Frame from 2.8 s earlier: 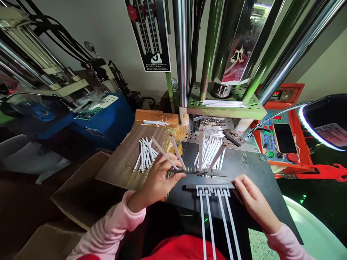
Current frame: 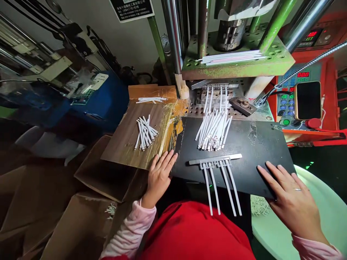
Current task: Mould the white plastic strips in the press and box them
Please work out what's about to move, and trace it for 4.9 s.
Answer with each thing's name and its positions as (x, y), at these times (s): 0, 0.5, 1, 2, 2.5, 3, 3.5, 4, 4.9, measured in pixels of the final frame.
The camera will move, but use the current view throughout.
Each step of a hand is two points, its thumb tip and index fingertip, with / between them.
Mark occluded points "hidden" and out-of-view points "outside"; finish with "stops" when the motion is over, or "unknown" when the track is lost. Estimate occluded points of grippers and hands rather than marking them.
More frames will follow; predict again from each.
slotted metal jig bar: (215, 159) (215, 159) (215, 159) (208, 167) (207, 176) stops
set of four white plastic strips: (221, 189) (221, 189) (221, 189) (192, 138) (142, 127) hidden hidden hidden hidden
translucent plastic runner: (215, 164) (215, 164) (215, 164) (221, 151) (263, 167) hidden hidden hidden hidden
white plastic strip: hidden hidden hidden hidden hidden hidden hidden (201, 153) (210, 151)
white plastic strip: hidden hidden hidden hidden hidden hidden hidden (255, 153) (230, 148)
left hand: (165, 172)/(178, 154) (164, 173)/(178, 155) (184, 175)/(186, 158) (202, 136)/(207, 146) (144, 116)/(142, 124) (194, 134)/(189, 137) (204, 140)/(199, 143) (201, 161)/(198, 164) (206, 166)/(206, 168)
right hand: (272, 189)/(260, 168) (271, 190)/(261, 168) (261, 189)/(256, 169) (212, 169)/(211, 166) (264, 168)/(257, 166) unknown

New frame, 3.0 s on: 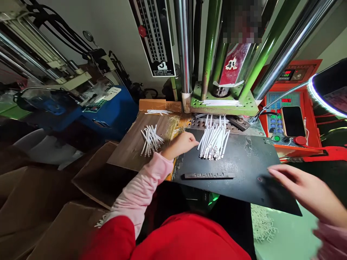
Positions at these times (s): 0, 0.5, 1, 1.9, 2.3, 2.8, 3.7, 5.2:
slotted metal jig bar: (209, 176) (209, 176) (209, 176) (209, 176) (209, 176) (209, 176) (209, 176) (218, 174)
set of four white plastic strips: (216, 121) (216, 121) (216, 121) (216, 121) (216, 121) (216, 121) (216, 121) (210, 115)
white plastic strip: hidden hidden (204, 158) (212, 157) (209, 159) (209, 159) (209, 159) (211, 164)
white plastic strip: hidden hidden (251, 161) (229, 157) (228, 159) (228, 159) (228, 159) (228, 172)
white plastic strip: hidden hidden hidden hidden hidden hidden (207, 165) (202, 172)
white plastic strip: hidden hidden hidden hidden hidden hidden (236, 158) (236, 169)
left hand: (197, 143)/(193, 145) (205, 149)/(201, 151) (203, 168)/(200, 170) (208, 173)/(208, 174) (206, 171)/(208, 172) (205, 145)/(205, 146) (204, 171)/(204, 171) (203, 177)/(201, 175)

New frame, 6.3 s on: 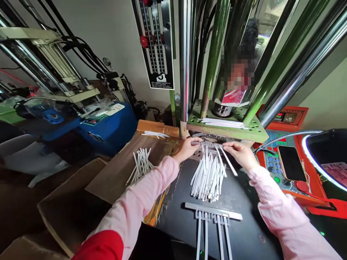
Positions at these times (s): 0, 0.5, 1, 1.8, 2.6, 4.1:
slotted metal jig bar: (213, 211) (213, 211) (213, 211) (213, 211) (213, 211) (212, 219)
slotted metal jig bar: (211, 144) hidden hidden hidden (217, 140) hidden
set of four white plastic strips: (214, 238) (214, 238) (214, 238) (214, 238) (214, 238) (217, 250)
white plastic strip: (207, 155) (207, 150) (208, 146) (207, 151) (209, 159) (209, 159)
white plastic strip: (220, 159) (219, 153) (218, 148) (215, 152) (217, 160) (217, 160)
white plastic strip: (203, 155) (204, 150) (204, 146) (203, 151) (204, 159) (204, 159)
white plastic strip: (229, 162) (225, 155) (222, 150) (220, 154) (222, 161) (222, 161)

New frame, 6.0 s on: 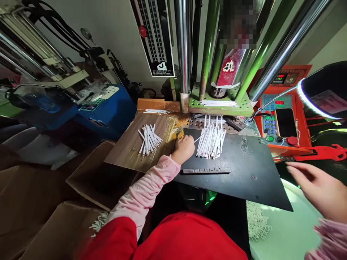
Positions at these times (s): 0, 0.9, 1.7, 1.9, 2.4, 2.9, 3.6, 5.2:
white plastic strip: hidden (199, 149) (207, 156) (207, 154) (206, 153) (206, 153) (206, 153) (201, 171)
white plastic strip: hidden (233, 139) (218, 156) (218, 154) (218, 155) (218, 155) (218, 155) (218, 168)
white plastic strip: hidden hidden hidden hidden hidden (189, 144) (196, 148) (196, 164)
white plastic strip: hidden hidden hidden hidden (225, 149) (224, 149) (223, 150) (231, 175)
left hand: (191, 144)/(192, 144) (198, 166)/(198, 169) (204, 168)/(203, 171) (201, 168)/(203, 170) (198, 153)/(197, 155) (189, 160)/(193, 162) (199, 166)/(198, 170) (191, 170)/(193, 168)
right hand: (278, 164)/(275, 164) (229, 161)/(230, 164) (214, 170)/(215, 172) (219, 170)/(218, 171) (229, 153)/(230, 155) unknown

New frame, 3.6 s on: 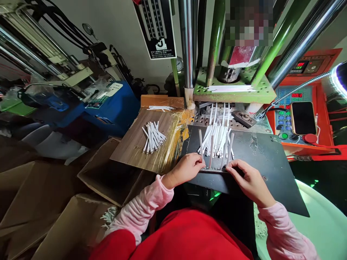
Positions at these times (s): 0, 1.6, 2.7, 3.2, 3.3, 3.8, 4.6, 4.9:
slotted metal jig bar: (215, 170) (215, 169) (220, 101) hidden hidden hidden (223, 98) (223, 98)
white plastic strip: (211, 152) (207, 170) (212, 118) (211, 115) (211, 114) (211, 116) (215, 112) (215, 112)
white plastic strip: (224, 153) (225, 168) (225, 119) (223, 114) (222, 114) (221, 116) (225, 113) (225, 113)
white plastic strip: (201, 146) (201, 163) (208, 118) (207, 114) (207, 114) (208, 115) (211, 113) (211, 113)
white plastic strip: (230, 148) (238, 177) (229, 121) (227, 116) (226, 115) (227, 119) (229, 114) (229, 114)
left hand: (204, 165)/(203, 169) (196, 169)/(197, 167) (207, 108)/(210, 106) unknown

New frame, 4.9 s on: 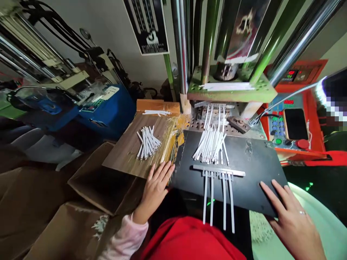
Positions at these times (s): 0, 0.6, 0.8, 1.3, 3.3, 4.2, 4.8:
white plastic strip: hidden hidden hidden hidden hidden (201, 160) (210, 156)
left hand: (164, 184)/(174, 166) (162, 183)/(175, 166) (162, 183)/(175, 166) (192, 177)/(195, 164) (197, 155)/(195, 156) (199, 176)/(199, 179) (206, 176)/(205, 178)
right hand: (267, 209)/(263, 186) (270, 207)/(266, 185) (270, 207)/(265, 185) (253, 199)/(248, 180) (264, 175)/(265, 177) unknown

